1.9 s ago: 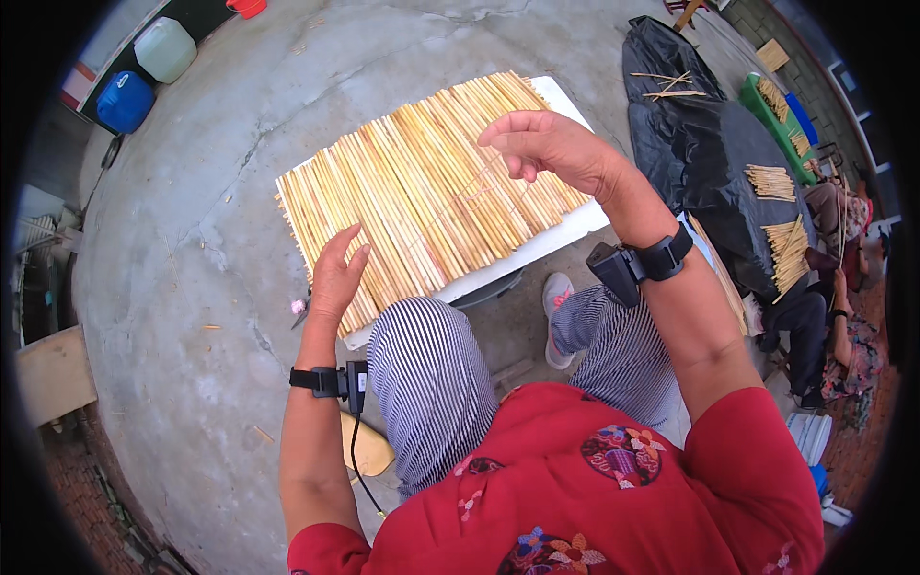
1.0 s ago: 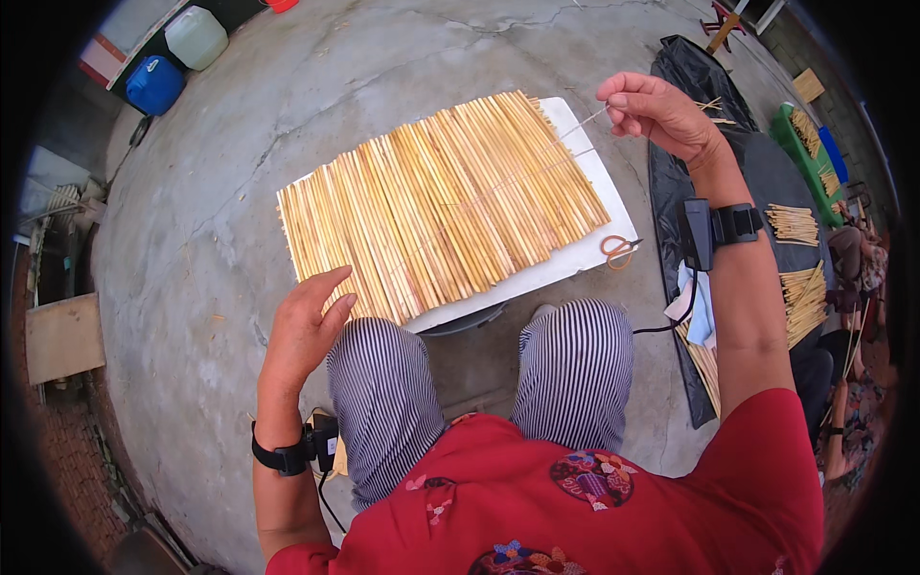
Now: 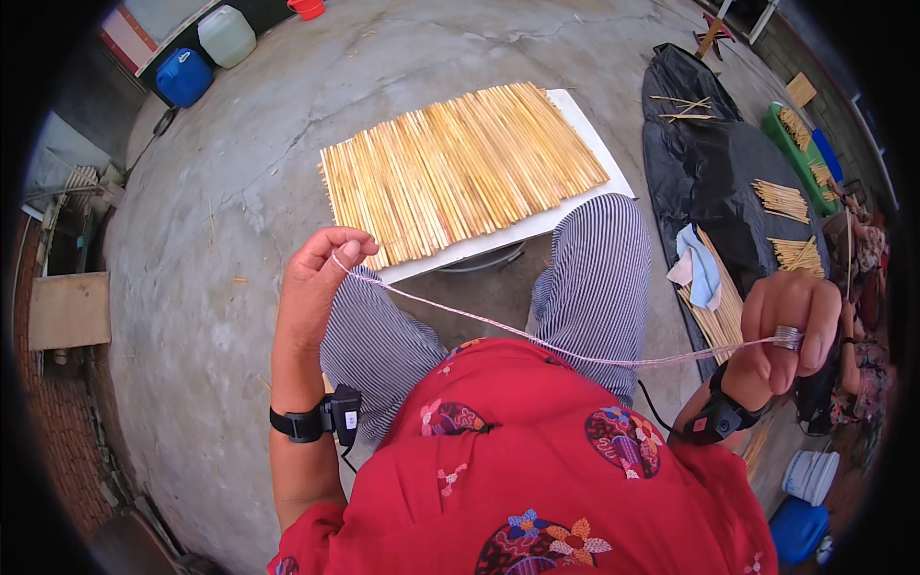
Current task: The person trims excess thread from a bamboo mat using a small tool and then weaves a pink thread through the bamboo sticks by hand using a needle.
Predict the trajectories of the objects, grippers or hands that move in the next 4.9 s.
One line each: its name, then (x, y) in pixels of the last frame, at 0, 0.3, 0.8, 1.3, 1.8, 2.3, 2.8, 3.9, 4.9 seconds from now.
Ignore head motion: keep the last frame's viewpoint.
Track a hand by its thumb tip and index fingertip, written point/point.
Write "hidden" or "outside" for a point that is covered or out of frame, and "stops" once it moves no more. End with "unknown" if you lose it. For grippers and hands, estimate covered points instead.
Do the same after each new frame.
bamboo stick mat: (457, 170) (457, 170) (457, 170) (457, 170) (457, 170) (457, 170) (457, 170) (452, 190) (452, 191)
pink thread with needle: (553, 346) (424, 314) (386, 313) (443, 305) (462, 301) (471, 230) (509, 124) (440, 156) (433, 158)
left hand: (352, 240)/(361, 234) (314, 306)/(322, 286) (448, 346)/(459, 343) (339, 335)/(351, 338) (349, 371)/(354, 373) (242, 340)/(245, 338) (313, 89)/(312, 82) (408, 263)/(418, 280) (405, 252)/(417, 253)
right hand: (820, 358)/(801, 369) (521, 277)/(504, 280) (446, 333)/(433, 324) (535, 274)/(531, 284) (581, 199)/(576, 204) (681, 118)/(675, 114) (559, 61)/(553, 56) (466, 108)/(465, 113) (455, 136)/(456, 140)

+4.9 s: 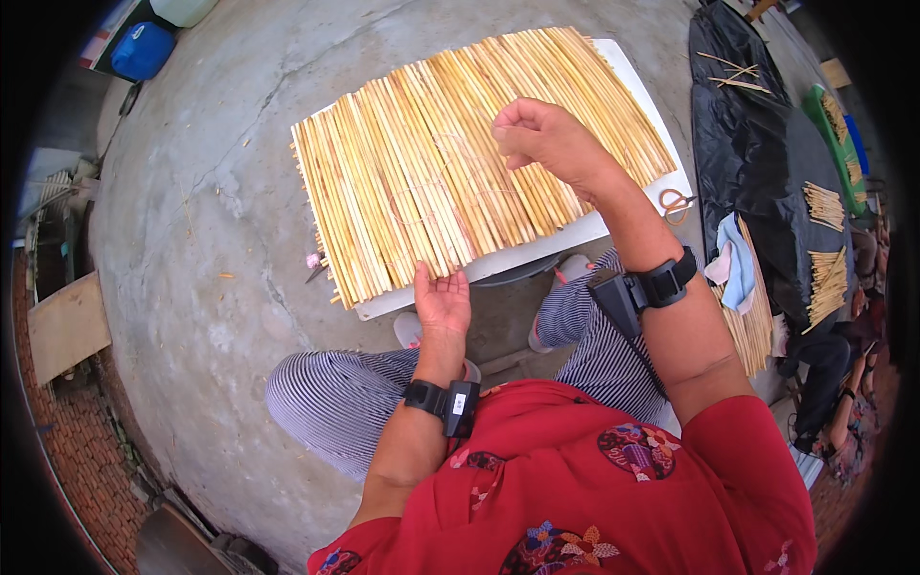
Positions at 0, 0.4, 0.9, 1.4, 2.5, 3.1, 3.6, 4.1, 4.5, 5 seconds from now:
bamboo stick mat: (471, 161) (472, 154) (469, 152) (466, 168) (505, 268) (480, 263) (469, 266) stops
pink thread with needle: (457, 161) (464, 156) (470, 154) (494, 168) (508, 321) (499, 283) (464, 285) (463, 299) (465, 297) (460, 305)
left hand: (416, 258)/(431, 252) (425, 241)/(433, 229) (437, 237)/(420, 215) (444, 259)/(419, 231) (415, 350)/(419, 307) (458, 355)/(452, 298) (453, 356)/(449, 302) (453, 392)/(451, 313) (454, 391)/(453, 317) (456, 390)/(456, 320)
right hand: (493, 129)/(492, 131) (499, 149)/(500, 151) (516, 158)/(522, 163) (571, 154)/(573, 154) (539, 310)/(542, 293) (533, 312)/(534, 300) (483, 278)/(497, 261) (463, 278)/(474, 272) (477, 272)/(489, 265) (488, 283)/(462, 281)

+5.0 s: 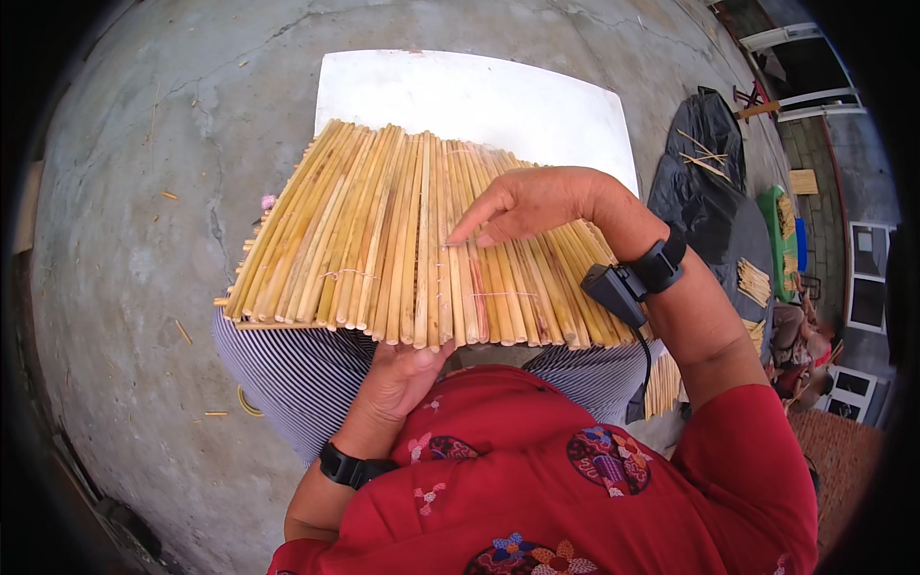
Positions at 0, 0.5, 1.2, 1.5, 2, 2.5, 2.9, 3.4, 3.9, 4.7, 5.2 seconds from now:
bamboo stick mat: (441, 236) (442, 237) (435, 244) (437, 243) (439, 240) outside (732, 86) (664, 330) (598, 331) (588, 339) (590, 334)
pink thread with needle: (441, 262) (441, 265) (438, 268) (436, 260) (425, 246) outside hidden hidden hidden hidden hidden
left hand: (426, 346)/(430, 278) (424, 348)/(428, 276) (426, 348)/(430, 277) (448, 324)/(440, 256) (432, 293)/(416, 243) (147, 59)/outside (792, 272)/(859, 183) (595, 491)/(677, 464) (503, 435)/(537, 379) (500, 460)/(528, 420) (496, 456)/(529, 419)
right hand: (478, 245)/(449, 239) (477, 240)/(447, 239) (453, 207)/(464, 213) (464, 212)/(468, 218) (446, 231)/(446, 211) (606, 149)/(569, 79) (711, 74)/(635, 18) (668, 338)/(616, 304) (604, 371)/(585, 329) (586, 377)/(577, 341) (580, 380)/(573, 347)

